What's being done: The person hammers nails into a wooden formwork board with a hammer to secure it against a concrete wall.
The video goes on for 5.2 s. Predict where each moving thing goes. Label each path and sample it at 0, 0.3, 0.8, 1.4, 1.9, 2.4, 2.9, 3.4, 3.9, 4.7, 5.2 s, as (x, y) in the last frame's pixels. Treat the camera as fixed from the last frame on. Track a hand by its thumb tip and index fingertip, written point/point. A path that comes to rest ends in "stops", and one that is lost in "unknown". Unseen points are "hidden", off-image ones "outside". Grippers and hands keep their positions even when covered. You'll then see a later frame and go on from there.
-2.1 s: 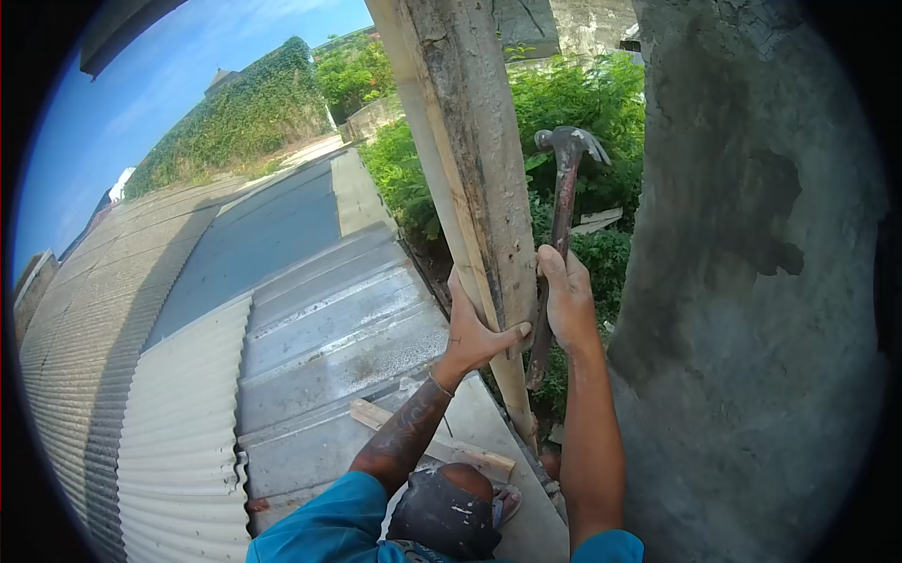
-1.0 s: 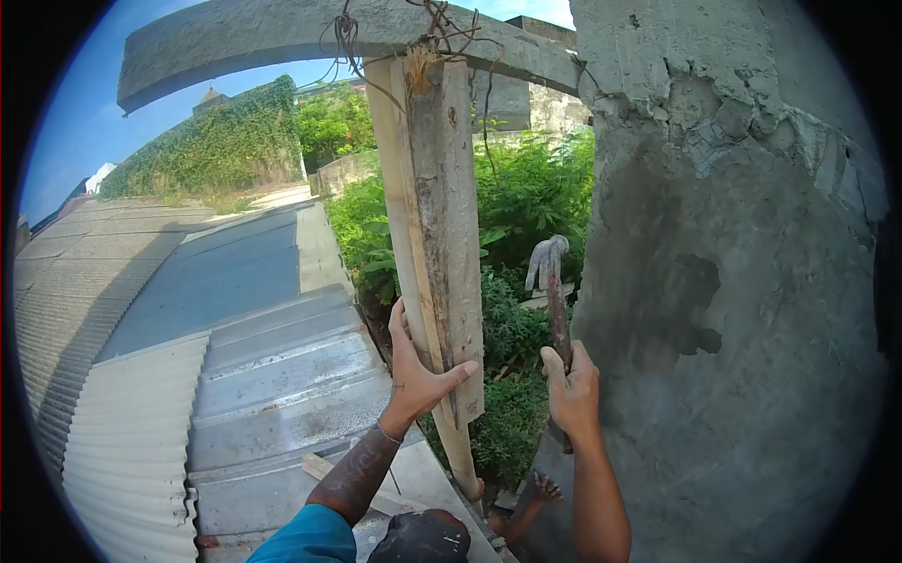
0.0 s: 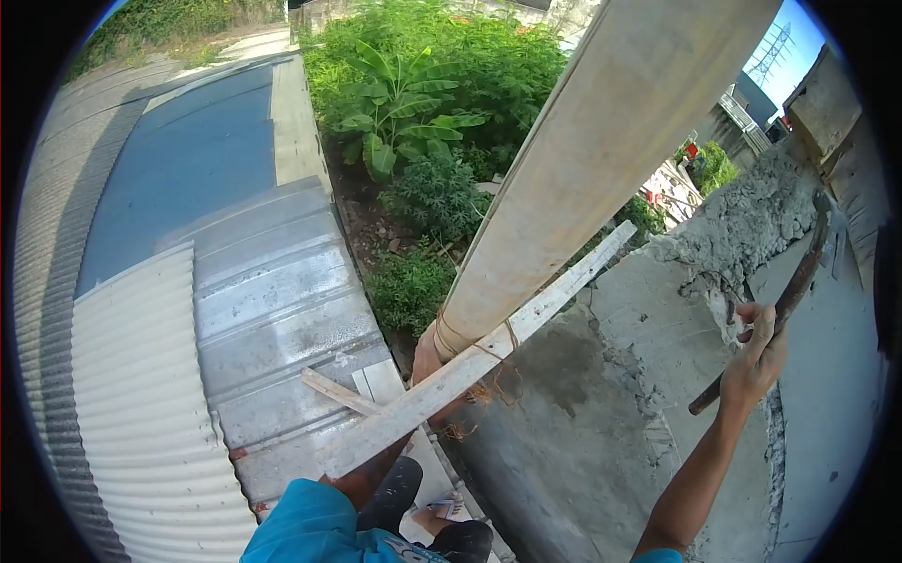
claw hammer with a dark handle: (784, 307) (759, 303) (562, 348) (563, 344) (576, 352) (773, 335) (782, 321) (790, 309) (792, 316) stops
left hand: (473, 371)/(451, 334) (466, 363)/(439, 326) (464, 362)/(441, 327) (416, 346)/(420, 316) (537, 276)/(551, 288) (557, 276)/(568, 290) (555, 330)/(556, 279) (548, 320)/(549, 274) (547, 321)/(551, 271) (547, 321)/(550, 274) (541, 315)/(549, 272)
right hand: (770, 306)/(750, 311) (746, 302)/(729, 317) (542, 326)/(548, 333) (534, 321)/(540, 341) (552, 332)/(564, 352) (776, 309)/(788, 303) (772, 312)/(788, 313) (770, 305)/(788, 312) (774, 311)/(789, 319) unknown

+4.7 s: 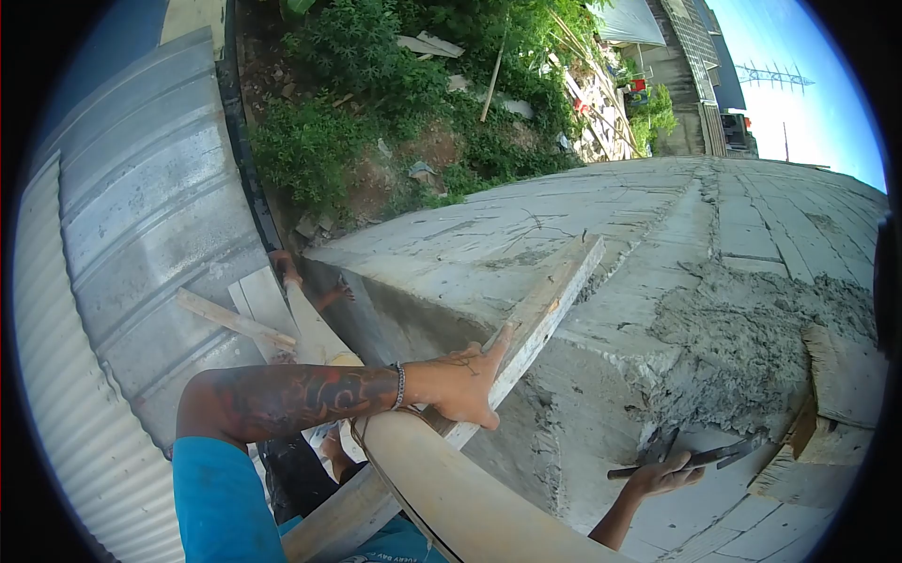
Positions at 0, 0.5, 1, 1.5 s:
claw hammer with a dark handle: (693, 458) (692, 458) (664, 466) (695, 451)
left hand: (489, 424)/(497, 326) (485, 422)/(497, 326) (479, 379)/(498, 307) (448, 374)/(462, 289)

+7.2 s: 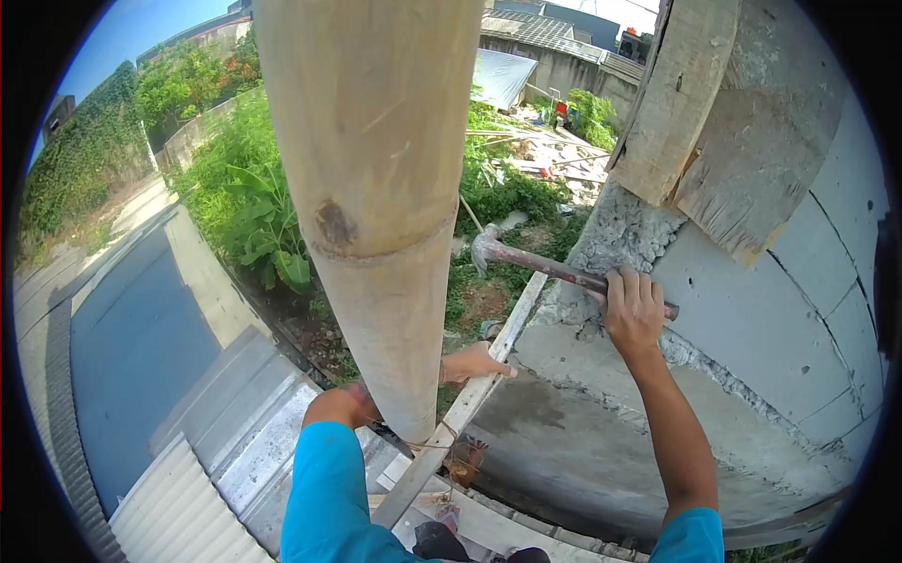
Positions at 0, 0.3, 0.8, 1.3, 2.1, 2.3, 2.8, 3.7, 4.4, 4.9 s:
claw hammer with a dark handle: (568, 273) (569, 272) (581, 279) (598, 295) (589, 280) (588, 279) (580, 280) (567, 278) stops

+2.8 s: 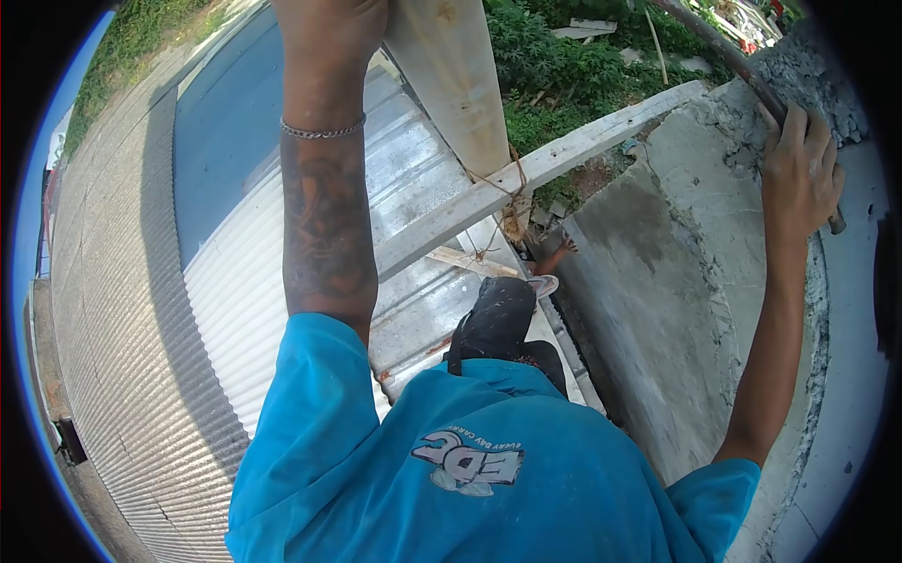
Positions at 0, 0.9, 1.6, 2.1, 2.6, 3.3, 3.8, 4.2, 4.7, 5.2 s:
claw hammer with a dark handle: (755, 87) (741, 74) (743, 77) (739, 73) (721, 64) (694, 30) (612, 44) (585, 10) outside outside
left hand: outside outside outside outside (469, 100)/outside (476, 85)/(464, 6) (469, 50)/(475, 19) (466, 53)/(477, 19) (484, 74)/(487, 20) (478, 80)/(473, 1)
right hand: (786, 118)/(796, 110) (778, 117)/(793, 106) (775, 117)/(792, 107) (777, 117)/(794, 114) (768, 112)/(788, 104) (732, 47)/(763, 48) (626, 22)/(645, 22) outside outside outside

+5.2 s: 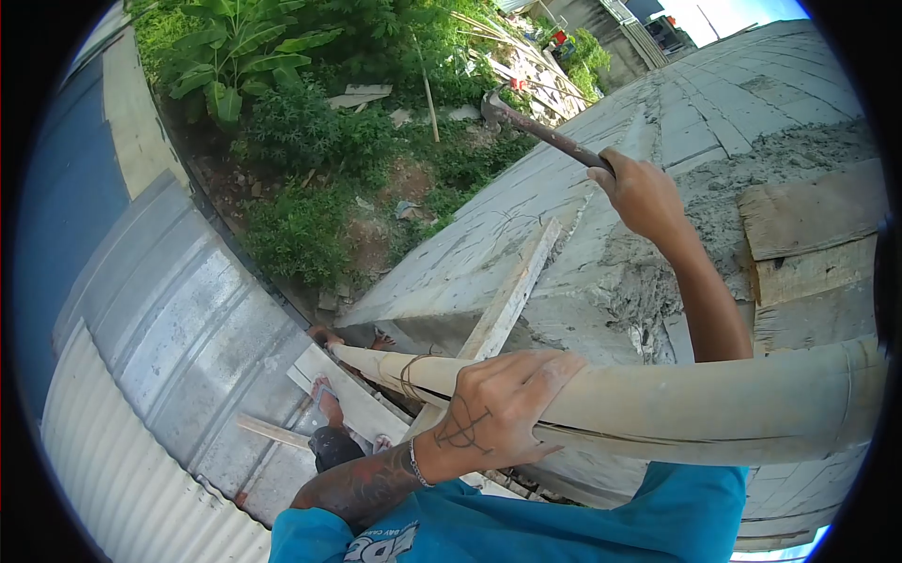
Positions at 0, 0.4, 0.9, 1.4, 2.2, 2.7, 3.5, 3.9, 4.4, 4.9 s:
claw hammer with a dark handle: (555, 141) (602, 206) (605, 203) (600, 207) (699, 235) (682, 311) (681, 330) (672, 182) (667, 187) (628, 193)
left hand: (565, 425)/(577, 361) (563, 428)/(574, 368) (556, 428)/(560, 373) (557, 427)/(563, 371) (542, 431)/(549, 349) (538, 402)/(535, 306) (533, 391)/(544, 301) (529, 422)/(541, 335) (524, 436)/(536, 341) (529, 435)/(539, 353)
right hand: (597, 175)/(611, 172) (615, 226)/(609, 217) (627, 244)/(629, 219) (619, 245)/(621, 224) (686, 319)/(701, 317) (676, 315)/(690, 313) (672, 320)/(685, 308) (670, 324)/(685, 310) (665, 323)/(681, 310) (668, 326)/(676, 313)

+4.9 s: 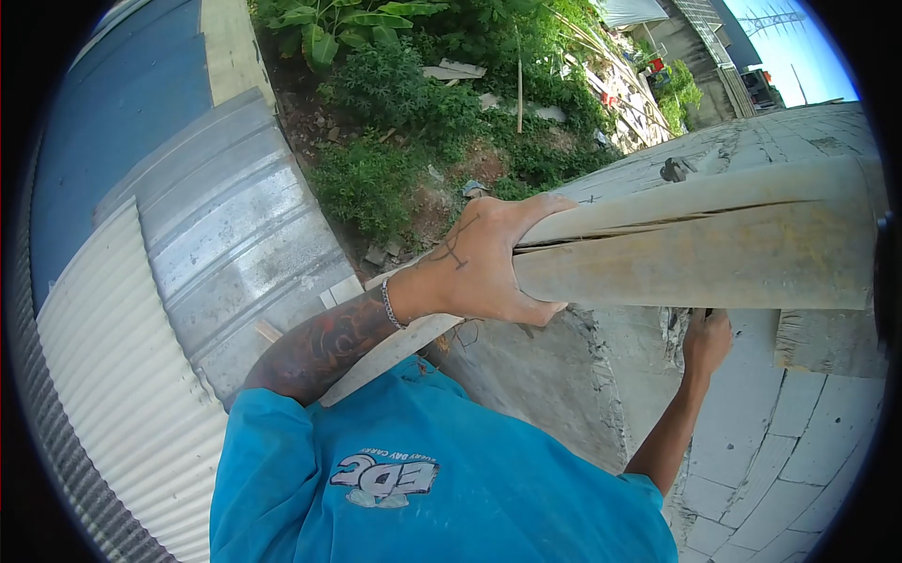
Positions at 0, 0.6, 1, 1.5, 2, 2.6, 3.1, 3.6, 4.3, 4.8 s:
claw hammer with a dark handle: (679, 173) (598, 157) (590, 182) (551, 249) (556, 263) (567, 277) (564, 277) (567, 276) (600, 226) (636, 165)
left hand: (555, 301)/(579, 214) (561, 323)/(586, 234) (563, 322)/(581, 228) (567, 307)/(565, 232) (568, 305)/(562, 243) (581, 324)/(573, 256) (476, 330)/(466, 277) (477, 321)/(469, 276) (430, 369)/(434, 311) (425, 367)/(436, 313)
right hand: (697, 307)/(707, 299) (630, 170)/(635, 162) (662, 229)/(674, 225) (527, 278)/(541, 296) (513, 271)/(522, 288) (525, 280)/(532, 298) (523, 279)/(529, 295) (528, 280)/(531, 297) (539, 296)/(536, 295) (658, 208)/(669, 205)

